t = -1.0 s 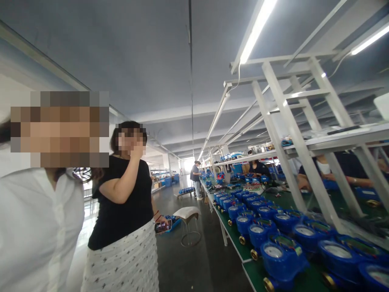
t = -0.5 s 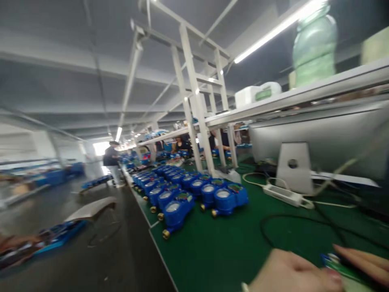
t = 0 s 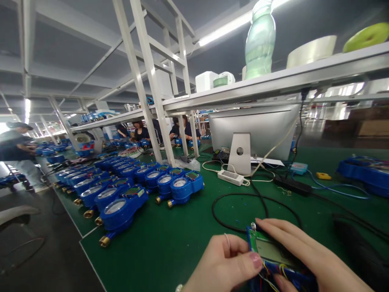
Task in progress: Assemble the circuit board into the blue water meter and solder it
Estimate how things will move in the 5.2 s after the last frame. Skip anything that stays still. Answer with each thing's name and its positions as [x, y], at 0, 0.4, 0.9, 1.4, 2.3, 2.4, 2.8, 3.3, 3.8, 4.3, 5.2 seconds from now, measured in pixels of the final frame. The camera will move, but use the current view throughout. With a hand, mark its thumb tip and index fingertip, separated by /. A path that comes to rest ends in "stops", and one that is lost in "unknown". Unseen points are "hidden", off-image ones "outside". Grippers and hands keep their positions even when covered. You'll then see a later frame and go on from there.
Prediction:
green LCD circuit board in blue tray: [270, 255] [272, 257] [273, 258] [274, 256] [277, 257] [277, 257] [276, 258] [275, 259] [276, 256] [278, 263] [279, 262]
left hand: [262, 256]/[252, 259] [263, 277]/[256, 273] [253, 272]/[255, 269] [257, 274]/[259, 269] [259, 275]/[258, 268] [258, 273]/[257, 266] [256, 272]/[258, 270] [255, 276]/[259, 282] [254, 281]/[257, 281] [254, 281]/[259, 284] [251, 281]/[256, 286]
right hand: [283, 263]/[259, 224] [285, 267]/[260, 226] [291, 267]/[261, 223] [289, 264]/[262, 222] [294, 271]/[263, 225] [293, 269]/[262, 224] [295, 272]/[263, 226] [298, 272]/[263, 226] [298, 275]/[263, 227] [302, 285]/[261, 229] [298, 276]/[263, 227]

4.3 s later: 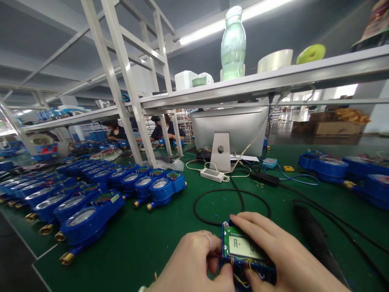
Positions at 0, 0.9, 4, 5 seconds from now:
green LCD circuit board in blue tray: [244, 248] [245, 247] [254, 247] [256, 252]
left hand: [224, 269]/[229, 270] [222, 269]/[226, 272] [237, 265]/[222, 244] [248, 278]/[241, 226]
right hand: [263, 263]/[231, 220] [260, 256]/[233, 217] [262, 256]/[238, 220] [268, 267]/[237, 226]

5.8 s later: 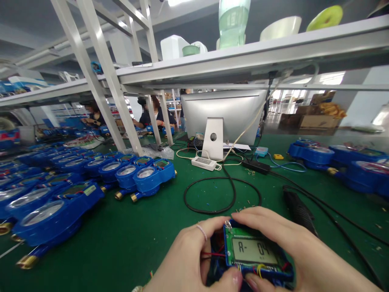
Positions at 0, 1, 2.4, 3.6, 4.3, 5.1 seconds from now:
green LCD circuit board in blue tray: [253, 250] [258, 250] [254, 241] [257, 250] [258, 247] [261, 243]
left hand: [238, 275]/[235, 220] [235, 282]/[230, 220] [226, 274]/[221, 226] [228, 264]/[228, 243] [227, 264]/[227, 241] [237, 263]/[240, 266]
right hand: [259, 262]/[230, 219] [260, 271]/[232, 221] [241, 246]/[235, 213] [244, 261]/[238, 218] [240, 259]/[237, 216] [243, 253]/[241, 215]

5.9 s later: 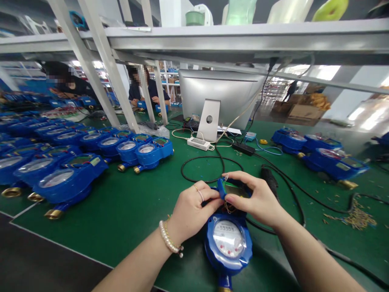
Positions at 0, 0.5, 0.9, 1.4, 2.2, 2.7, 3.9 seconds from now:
green LCD circuit board in blue tray: [235, 191] [235, 191] [235, 191] [235, 190] [234, 198] [235, 196] [235, 201]
left hand: [220, 201]/[223, 203] [223, 201]/[220, 204] [227, 207]/[222, 201] [234, 206]/[218, 201] [215, 197]/[217, 204] [234, 221]/[229, 185] [231, 218]/[233, 188]
right hand: [225, 196]/[224, 177] [226, 199]/[225, 178] [230, 198]/[228, 178] [228, 198]/[226, 177] [228, 207]/[227, 182] [226, 209]/[228, 182] [240, 216]/[237, 183]

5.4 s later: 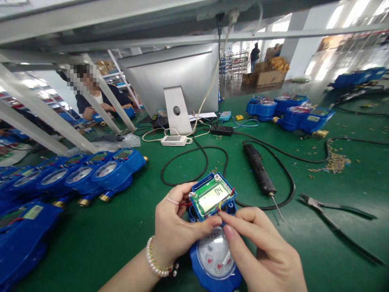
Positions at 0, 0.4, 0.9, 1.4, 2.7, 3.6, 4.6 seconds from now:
left hand: [220, 218]/[200, 187] [220, 217]/[201, 188] [220, 219]/[201, 186] [225, 228]/[202, 185] [221, 222]/[209, 184] [222, 218]/[204, 184] [219, 216]/[200, 183]
right hand: [228, 232]/[219, 214] [230, 233]/[221, 215] [224, 220]/[220, 220] [222, 216]/[223, 220] [229, 224]/[221, 220] [227, 215]/[228, 219] [230, 217]/[229, 211]

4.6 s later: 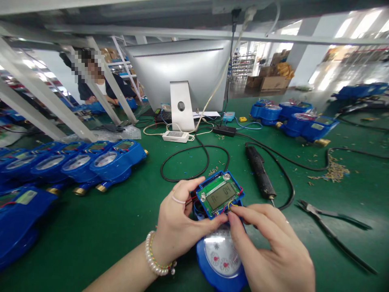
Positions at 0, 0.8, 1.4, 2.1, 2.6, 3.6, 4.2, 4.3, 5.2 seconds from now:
left hand: [222, 215]/[204, 181] [221, 215]/[203, 182] [220, 214]/[203, 181] [220, 213]/[204, 181] [224, 219]/[209, 182] [219, 225]/[210, 182] [225, 224]/[211, 180] [225, 226]/[211, 181] [222, 232]/[213, 180]
right hand: [233, 217]/[233, 211] [241, 213]/[241, 218] [244, 221]/[246, 216] [234, 220]/[233, 218] [235, 238]/[230, 222] [229, 213]/[224, 199] [243, 222]/[235, 206] [240, 220]/[233, 206] [238, 213]/[228, 220]

